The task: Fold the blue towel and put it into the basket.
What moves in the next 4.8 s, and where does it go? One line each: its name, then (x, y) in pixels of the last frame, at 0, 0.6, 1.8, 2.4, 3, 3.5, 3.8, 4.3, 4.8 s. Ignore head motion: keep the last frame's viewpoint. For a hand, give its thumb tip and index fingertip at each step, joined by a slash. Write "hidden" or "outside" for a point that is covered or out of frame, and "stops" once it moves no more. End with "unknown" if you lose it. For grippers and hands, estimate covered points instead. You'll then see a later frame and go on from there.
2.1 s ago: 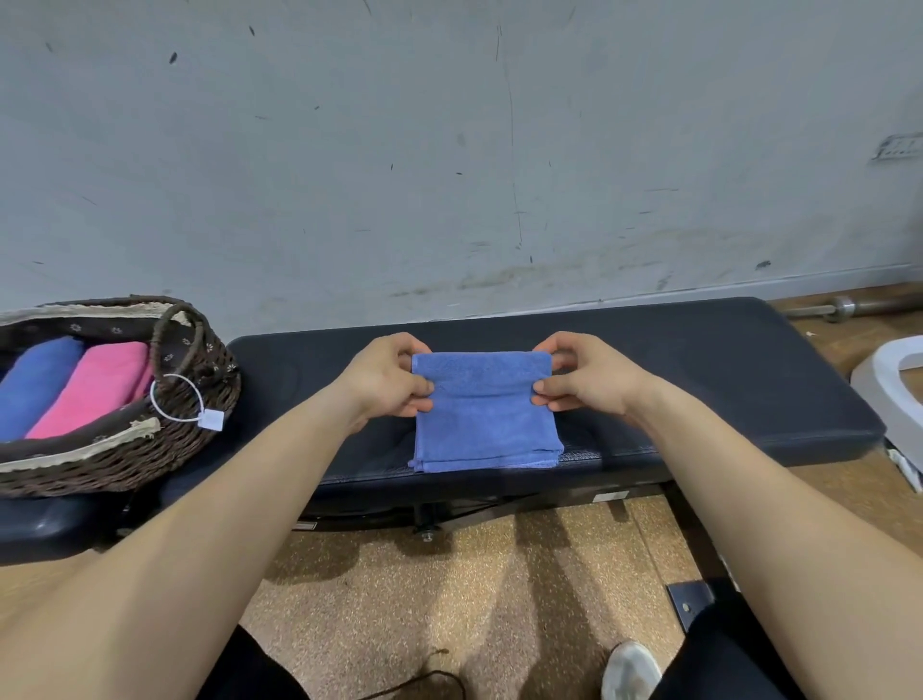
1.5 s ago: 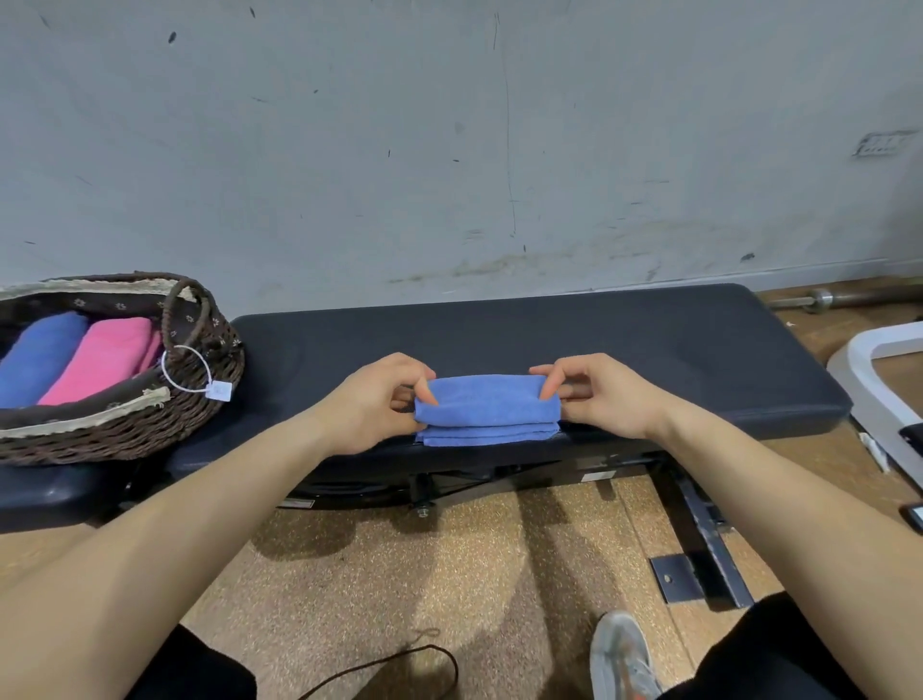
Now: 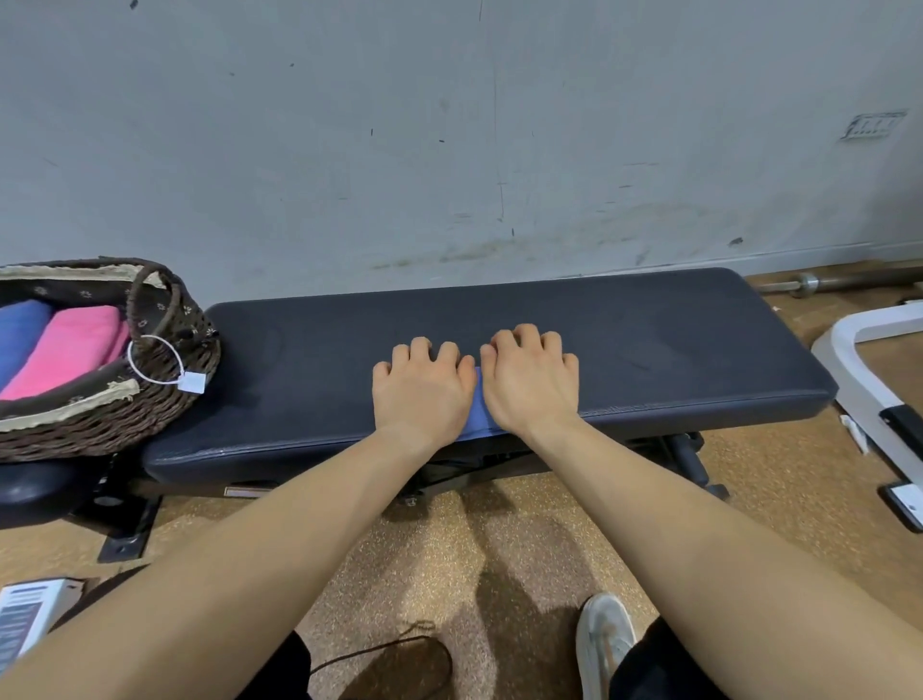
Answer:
blue towel: (477, 404) (471, 406) (289, 333) (44, 303) (112, 342) (126, 359) (89, 352) (91, 364) (92, 347)
left hand: (460, 364)/(441, 377) (462, 359)/(448, 339) (275, 319)/(240, 315) (11, 345)/outside (96, 375)/(67, 390) (59, 388)/(85, 335) (44, 385)/(82, 323) (54, 370)/(69, 317) (87, 283)/(99, 252)
right hand: (493, 343)/(501, 349) (487, 352)/(489, 331) (306, 317)/(333, 283) (54, 271)/(49, 219) (116, 322)/(99, 290) (103, 300)/(102, 295) (85, 370)/(77, 315) (65, 371)/(90, 333) (221, 226)/(238, 209)

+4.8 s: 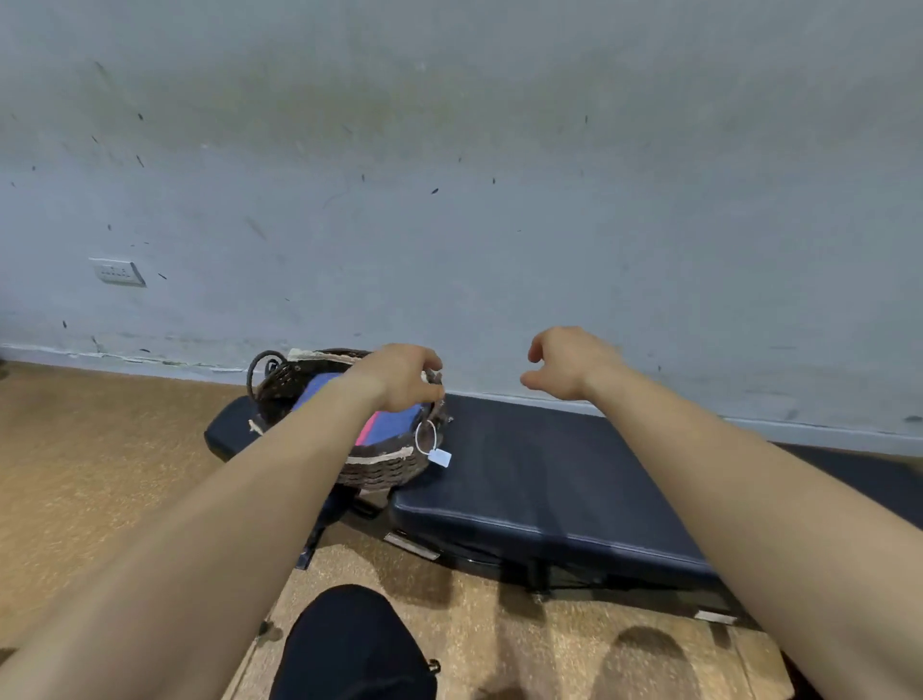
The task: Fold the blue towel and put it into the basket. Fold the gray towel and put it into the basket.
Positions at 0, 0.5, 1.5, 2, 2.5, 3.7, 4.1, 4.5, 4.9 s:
left hand: (438, 391)/(437, 367) (648, 401)/(642, 367) (922, 252)/(873, 256) outside unknown
right hand: (529, 375)/(531, 360) (705, 419)/(719, 397) outside outside unknown

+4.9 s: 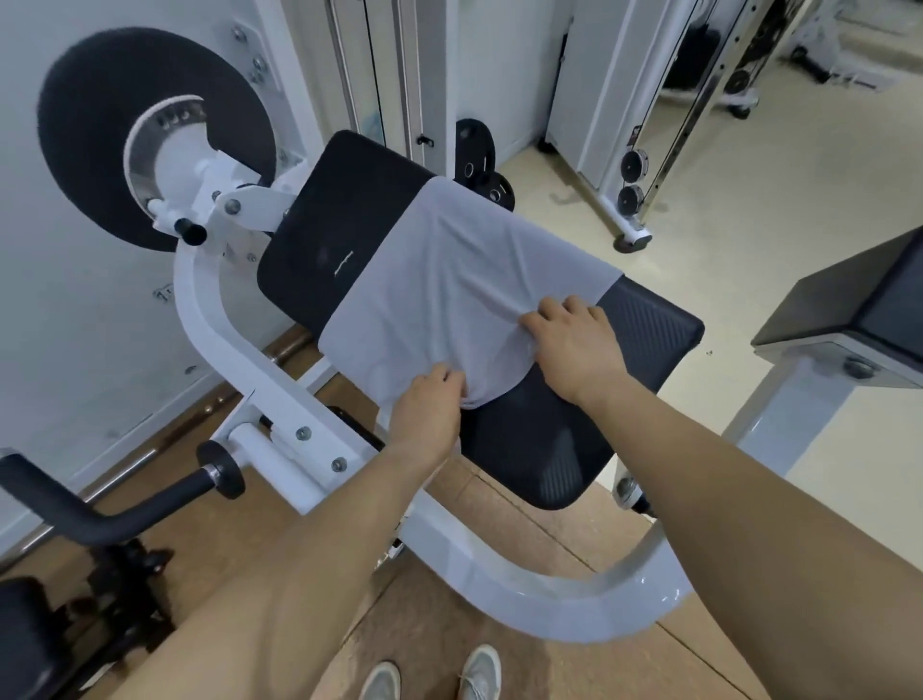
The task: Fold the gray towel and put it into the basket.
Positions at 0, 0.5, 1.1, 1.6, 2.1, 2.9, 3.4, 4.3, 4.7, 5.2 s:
gray towel: (461, 296) (503, 319) (377, 440) (249, 530) outside hidden outside outside outside outside
left hand: (443, 401)/(455, 391) (392, 384)/(369, 389) (229, 379)/(203, 411) (38, 530)/(24, 559) outside unknown
right hand: (550, 345)/(533, 324) (518, 414)/(512, 392) (440, 449)/(465, 481) (208, 540)/(278, 556) outside unknown

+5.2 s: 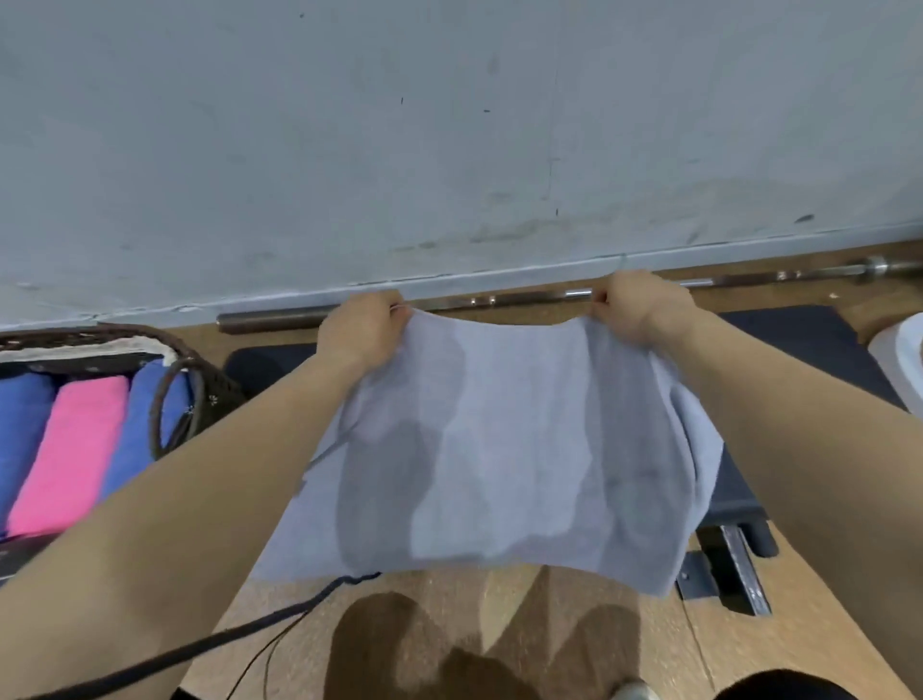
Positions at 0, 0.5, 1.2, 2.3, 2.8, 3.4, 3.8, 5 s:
gray towel: (498, 447) (486, 441) (490, 457) (602, 489) (635, 488) (682, 486) (619, 452) (619, 452)
left hand: (400, 305)/(394, 325) (405, 416)/(403, 385) (362, 413)/(306, 362) (713, 366)/(704, 359) (723, 345)/(742, 328) (784, 342)/(817, 293) (609, 406)/(611, 369) (562, 373)/(550, 322)
right hand: (595, 303)/(594, 313) (519, 411)/(527, 383) (482, 487)/(482, 422) (745, 395)/(753, 393) (785, 423)/(795, 442) (904, 436)/outside (730, 417)/(727, 391) (675, 379)/(691, 342)

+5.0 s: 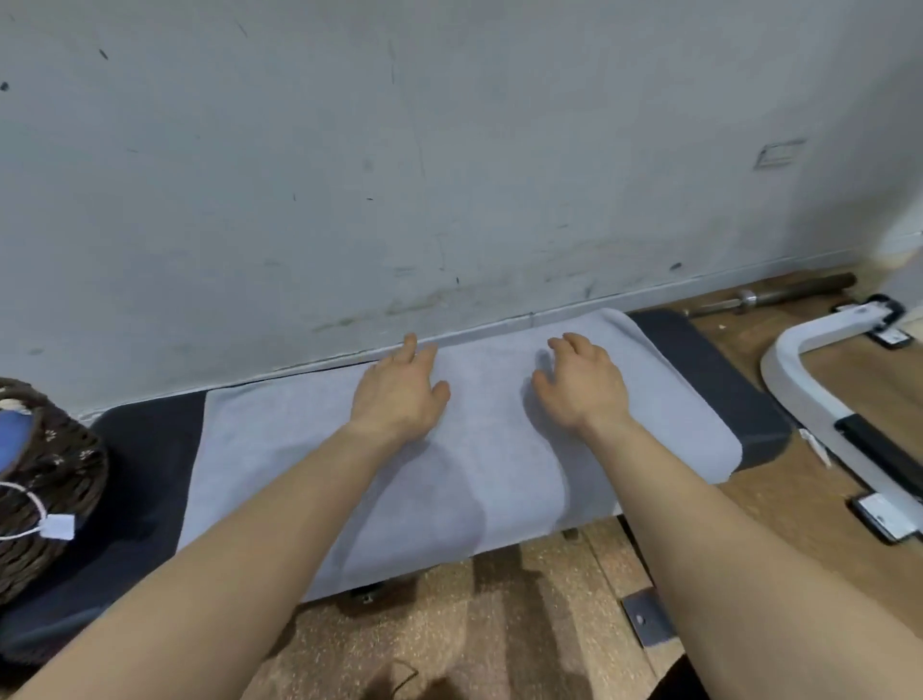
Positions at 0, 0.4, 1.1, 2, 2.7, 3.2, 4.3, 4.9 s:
gray towel: (469, 447) (469, 447) (469, 447) (480, 437) (521, 440) (556, 441) (578, 448) (555, 464)
left hand: (439, 380)/(427, 340) (523, 379)/(516, 346) (295, 450)/(292, 416) (307, 366)/(304, 390) (288, 379)/(296, 363) (481, 306)/(491, 297) (634, 319)/(633, 313) (499, 383)/(498, 378)
right hand: (542, 371)/(555, 341) (637, 335)/(645, 325) (438, 416)/(444, 388) (267, 428)/(295, 436) (378, 448)/(407, 477) (639, 406)/(652, 436) (687, 370)/(695, 355) (512, 388)/(505, 386)

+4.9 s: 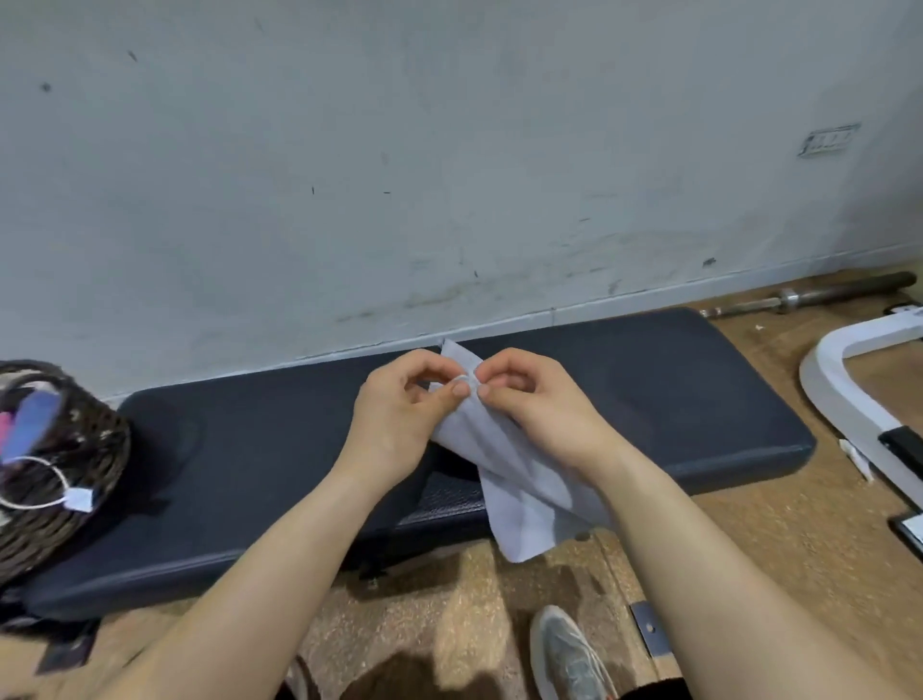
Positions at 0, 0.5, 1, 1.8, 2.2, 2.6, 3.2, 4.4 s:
gray towel: (526, 469) (486, 490) (503, 501) (418, 553) (363, 555) (359, 524) (356, 412) (364, 455)
left hand: (467, 385)/(464, 380) (420, 405)/(404, 387) (454, 423)/(439, 401) (294, 522)/(269, 517) (197, 500)/(203, 508) (183, 437)/(185, 434) (215, 319)/(217, 327) (237, 531)/(244, 518)
right hand: (480, 391)/(474, 388) (426, 411)/(419, 408) (443, 406)/(442, 407) (494, 451)/(479, 425) (515, 415)/(507, 420) (497, 380)/(491, 377) (466, 293)/(451, 294) (508, 469)/(492, 461)

